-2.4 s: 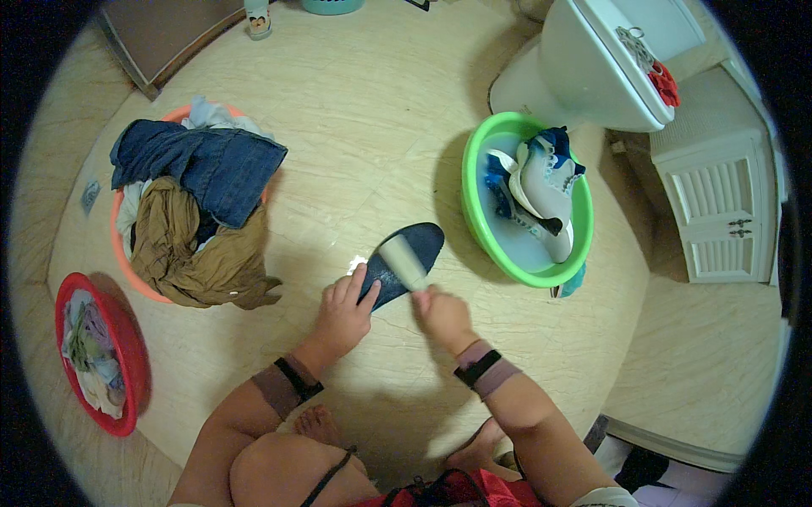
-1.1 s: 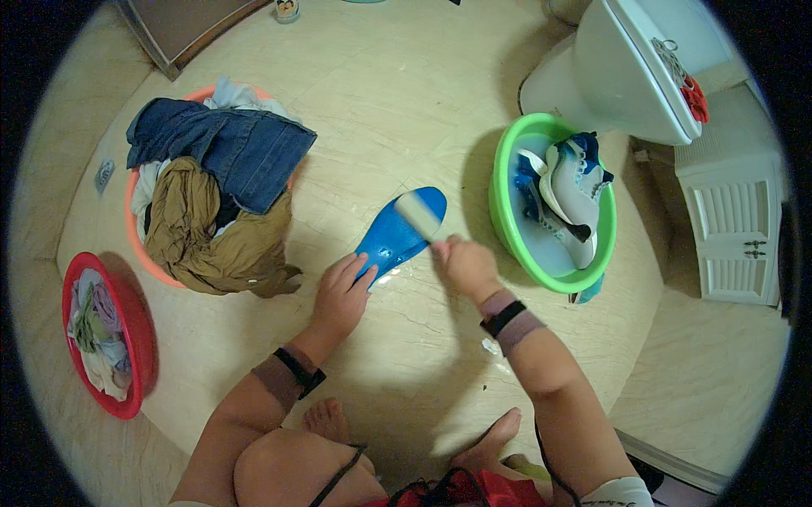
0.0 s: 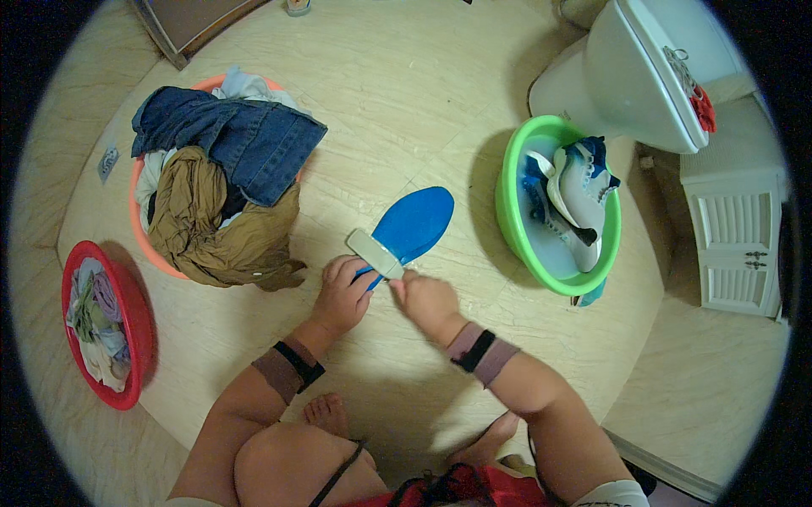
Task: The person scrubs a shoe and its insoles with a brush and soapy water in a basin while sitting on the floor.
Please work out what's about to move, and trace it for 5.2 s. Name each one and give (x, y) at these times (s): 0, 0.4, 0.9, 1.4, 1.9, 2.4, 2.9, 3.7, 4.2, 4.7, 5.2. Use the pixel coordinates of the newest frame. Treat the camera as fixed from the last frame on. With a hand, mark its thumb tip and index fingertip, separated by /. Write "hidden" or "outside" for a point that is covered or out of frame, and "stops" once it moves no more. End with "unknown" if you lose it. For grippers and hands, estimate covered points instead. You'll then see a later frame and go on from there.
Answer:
pale scrubbing brush: (374, 253) (370, 244) (427, 203) (459, 182) (428, 219) (382, 276) (430, 254) (459, 266) (459, 262) (458, 269) (472, 216)
blue and black insole: (403, 236) (408, 233) (414, 235) (418, 234) (405, 240) (408, 239) (405, 245) (413, 212) (415, 219) (408, 218) (380, 198)
blue and black insole: hidden hidden hidden hidden hidden hidden hidden (408, 263) (408, 263) (408, 263) (424, 249)
left hand: (369, 290)/(378, 272) (372, 290)/(380, 273) (375, 292)/(385, 274) (375, 292)/(387, 274) (373, 297)/(372, 282) (367, 304)/(364, 291) (377, 302)/(370, 280) (366, 231)/(381, 209) (374, 232)/(377, 213) (386, 238)/(398, 214) (390, 299)/(399, 269)
right hand: (401, 275)/(417, 282) (401, 263)/(419, 270) (432, 235)/(442, 248) (454, 212)/(459, 228) (435, 249)/(443, 264) (401, 299)/(417, 302) (438, 290)/(446, 301) (463, 296)/(467, 311) (464, 292)/(471, 308) (463, 299)/(468, 314) (476, 247)/(479, 263)

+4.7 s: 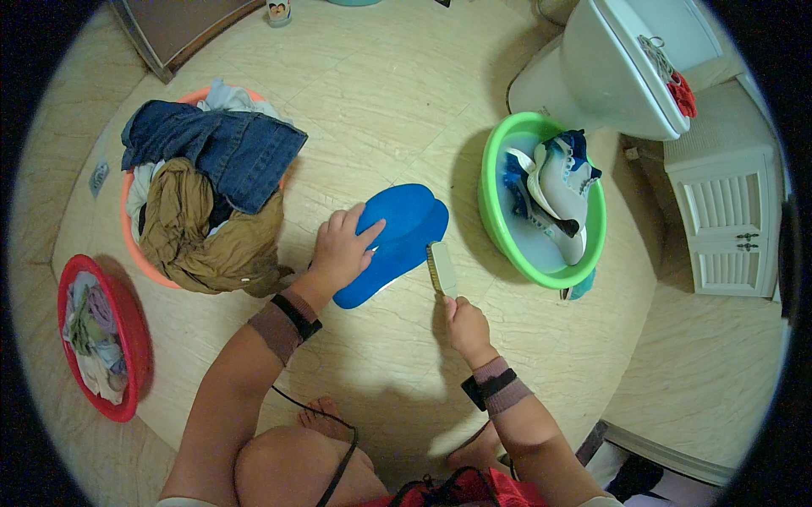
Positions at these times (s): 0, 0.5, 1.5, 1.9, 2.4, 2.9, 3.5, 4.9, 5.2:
pale scrubbing brush: (441, 269) (452, 216) (448, 206) (449, 210) (460, 233) (460, 264) (452, 226) (455, 258) (438, 244)
blue and black insole: (387, 221) (362, 199) stops
blue and black insole: (393, 262) (402, 249) (400, 250) (401, 253) (404, 252) (415, 239) (403, 251) (434, 277) (408, 259)
left hand: (367, 242)/(377, 217) (375, 302)/(382, 272) (370, 300)/(379, 285) (368, 302)/(374, 290) (371, 294)/(378, 282) (384, 273)/(398, 247) (384, 305)/(397, 281) (383, 281)/(411, 257) (398, 267)/(397, 239)
right hand: (448, 298)/(455, 313) (457, 245)/(462, 262) (451, 238)/(455, 254) (444, 243)/(453, 257) (461, 258)/(459, 277) (462, 293)/(453, 317) (460, 256)/(462, 271) (473, 277)/(477, 283) (456, 270)/(460, 275)

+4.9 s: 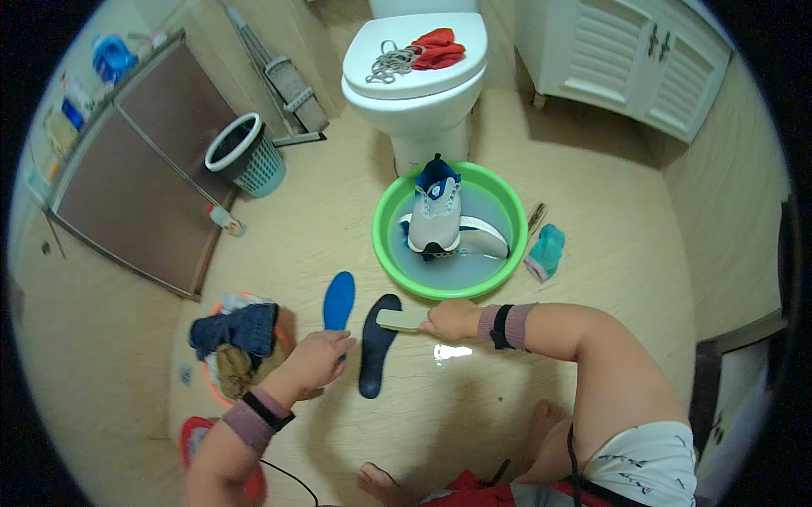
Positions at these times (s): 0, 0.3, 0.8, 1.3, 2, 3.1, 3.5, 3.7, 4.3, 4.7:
pale scrubbing brush: (401, 321) (385, 319) (384, 321) (375, 349) (379, 319) (391, 278) (386, 286) (360, 352) (382, 292) (389, 286)
left hand: (342, 361)/(352, 340) (370, 348)/(362, 332) (391, 376)/(379, 351) (391, 384)/(384, 353) (390, 385)/(380, 353) (397, 385)/(385, 352) stops
right hand: (418, 326)/(437, 326) (406, 329)/(424, 328) (402, 331)/(421, 332) (389, 353)/(403, 352) (392, 333)/(403, 334) (396, 310)/(406, 316) (394, 304)/(408, 310) (385, 352)/(398, 351) (395, 309)/(406, 311) (397, 312)/(409, 318)

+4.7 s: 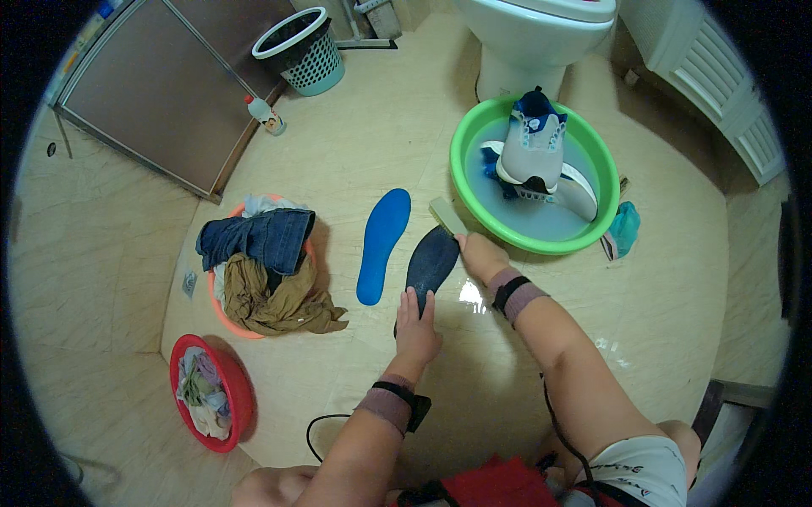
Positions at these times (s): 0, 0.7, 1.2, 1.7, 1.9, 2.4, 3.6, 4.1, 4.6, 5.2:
pale scrubbing brush: (448, 218) (432, 248) (448, 213) (422, 252) (421, 245) (453, 208) (436, 225) (451, 213) (424, 263) (424, 248)
right hand: (451, 250)/(461, 260) (444, 263)/(453, 267) (450, 245)/(461, 253) (438, 268)/(449, 272) (439, 265)/(450, 269) (457, 233)/(459, 245) (450, 247)/(458, 256) (449, 243)/(458, 253) (433, 280)/(445, 285) (440, 262)/(454, 268)

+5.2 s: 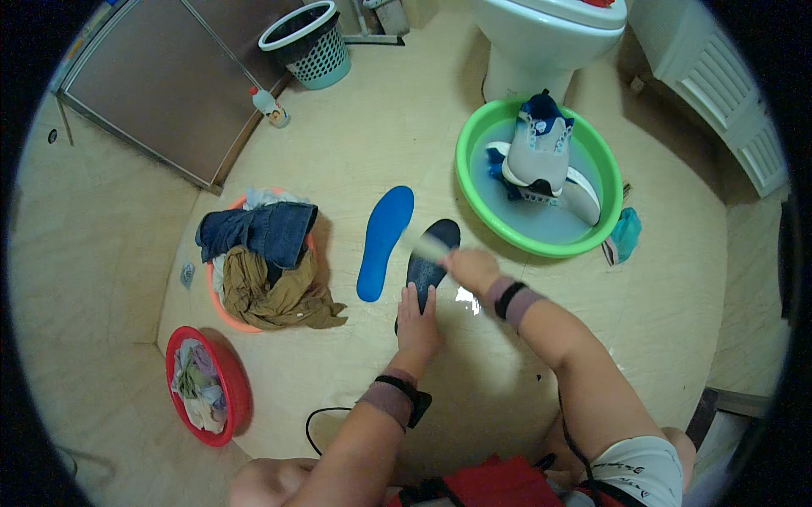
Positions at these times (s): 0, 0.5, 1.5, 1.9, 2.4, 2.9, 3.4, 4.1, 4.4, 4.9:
pale scrubbing brush: (426, 246) (449, 213) (419, 267) (425, 256) (407, 277) (444, 222) (450, 212) (449, 222) (427, 263) (449, 224)
right hand: (441, 261)/(455, 267) (452, 242)/(458, 252) (433, 280)/(445, 284) (436, 274)/(447, 278) (434, 282)/(447, 282) (442, 251)/(455, 258) (455, 242)/(461, 251) (453, 250)/(463, 258) (448, 272)/(462, 274) (451, 249)/(465, 257)

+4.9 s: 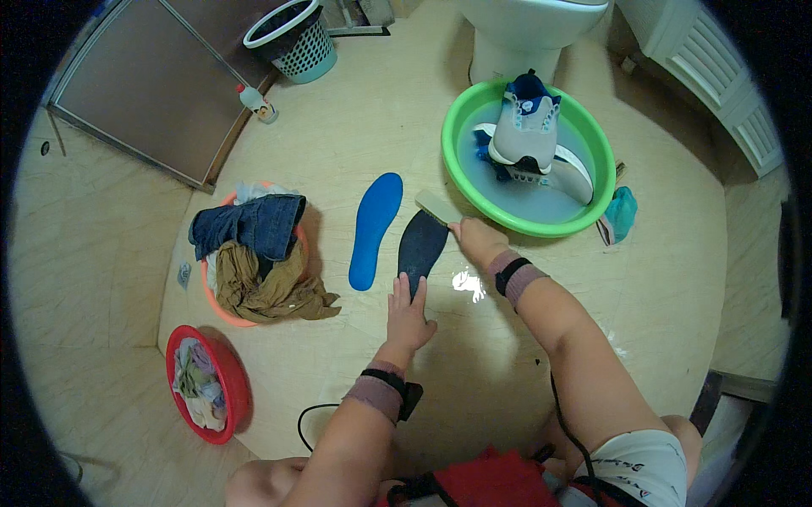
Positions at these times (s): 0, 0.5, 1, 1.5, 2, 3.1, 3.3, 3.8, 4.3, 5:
pale scrubbing brush: (438, 209) (425, 230) (416, 264) (424, 228) (413, 257) (450, 204) (442, 210) (451, 208) (451, 204) (439, 208)
blue and black insole: (373, 228) (373, 228) (373, 228) (373, 228) (373, 228) (373, 228) (365, 232) (372, 224) (409, 237) (407, 254)
blue and black insole: (417, 255) (413, 254) (410, 259) (401, 261) (403, 261) (407, 253) (403, 255) (403, 255) hidden hidden
left hand: (430, 326)/(417, 279) (429, 325)/(419, 279) (412, 318)/(413, 294) (394, 321)/(394, 305) (394, 321)/(394, 316) (393, 315)/(393, 311) (371, 290)/(352, 279) (373, 282)/(349, 264) (386, 289)/(396, 269) (401, 313)/(392, 290)
right hand: (441, 235)/(456, 242) (444, 253)/(458, 261) (444, 269)/(462, 270) (442, 253)/(455, 257) (434, 280)/(449, 281) (457, 227)/(466, 240) (456, 230)/(465, 244) (459, 227)/(467, 242) (464, 223)/(467, 237) (443, 234)/(458, 245)

